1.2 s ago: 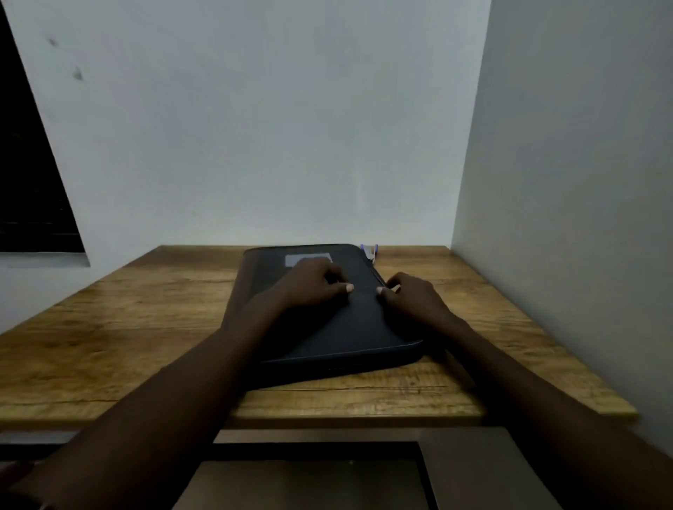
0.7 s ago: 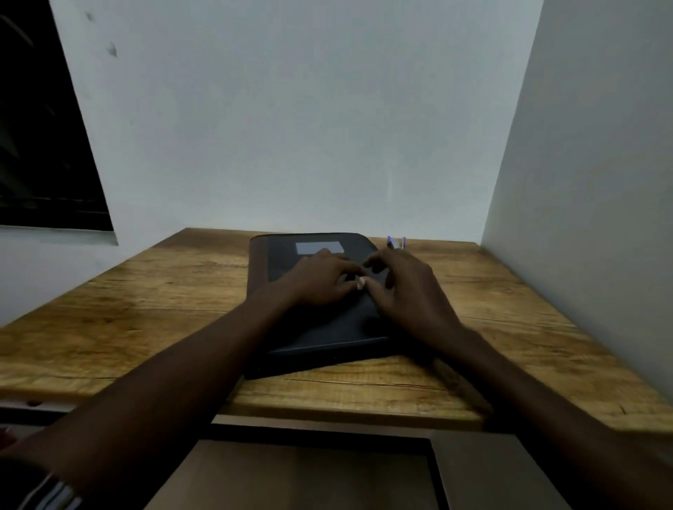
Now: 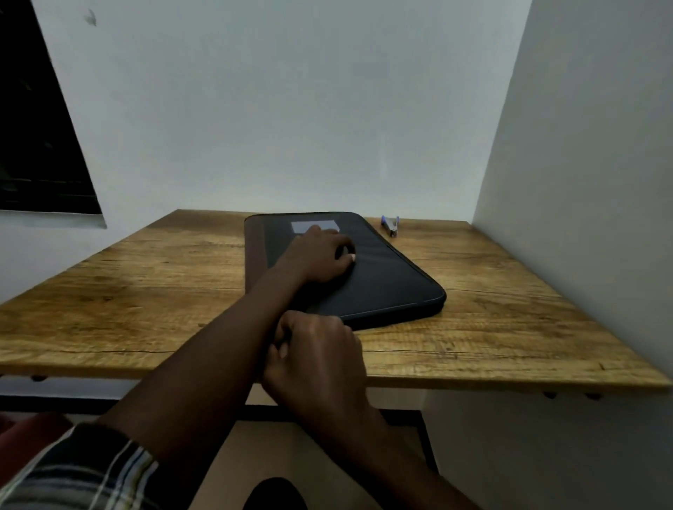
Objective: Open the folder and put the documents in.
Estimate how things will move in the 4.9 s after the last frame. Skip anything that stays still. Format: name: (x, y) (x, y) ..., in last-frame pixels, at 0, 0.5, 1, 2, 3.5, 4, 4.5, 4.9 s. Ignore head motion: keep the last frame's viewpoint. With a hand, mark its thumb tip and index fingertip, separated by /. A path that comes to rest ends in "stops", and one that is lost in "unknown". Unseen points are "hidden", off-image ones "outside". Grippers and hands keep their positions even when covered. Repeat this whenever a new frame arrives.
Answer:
black zip folder with brown spine: (328, 265) (329, 268) (326, 269) (330, 279) (312, 279) (317, 280) stops
left hand: (354, 254)/(352, 249) (352, 252)/(355, 247) (354, 255)/(361, 246) (354, 246)/(348, 231) (335, 257)/(345, 245) (336, 258)/(343, 249) stops
right hand: (271, 341)/(275, 353) (369, 311)/(367, 322) (442, 287)/(440, 293) (399, 250)/(393, 253) unknown

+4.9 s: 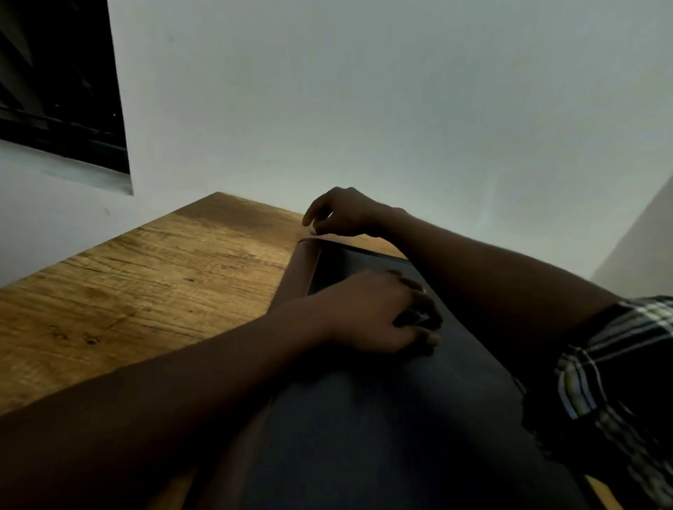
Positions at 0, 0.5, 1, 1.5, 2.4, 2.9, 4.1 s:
black zip folder with brown spine: (394, 363) (386, 370) (383, 404) (311, 315) (224, 259) (218, 257) (222, 251)
small purple and silver stapler: (481, 272) (481, 272) (481, 272) (481, 272) (481, 272) (481, 272) (454, 262)
left hand: (437, 332)/(438, 317) (419, 325)/(415, 286) (391, 454)/(367, 369) (291, 328)/(288, 294) (219, 252)/(194, 255) (225, 248)/(211, 243) (413, 267)/(398, 250)
right hand: (315, 230)/(305, 226) (479, 294)/(492, 230) (466, 441)/(481, 344) (339, 332)/(370, 295) (237, 266)/(269, 268) (243, 260)/(270, 252) (465, 271)/(465, 250)

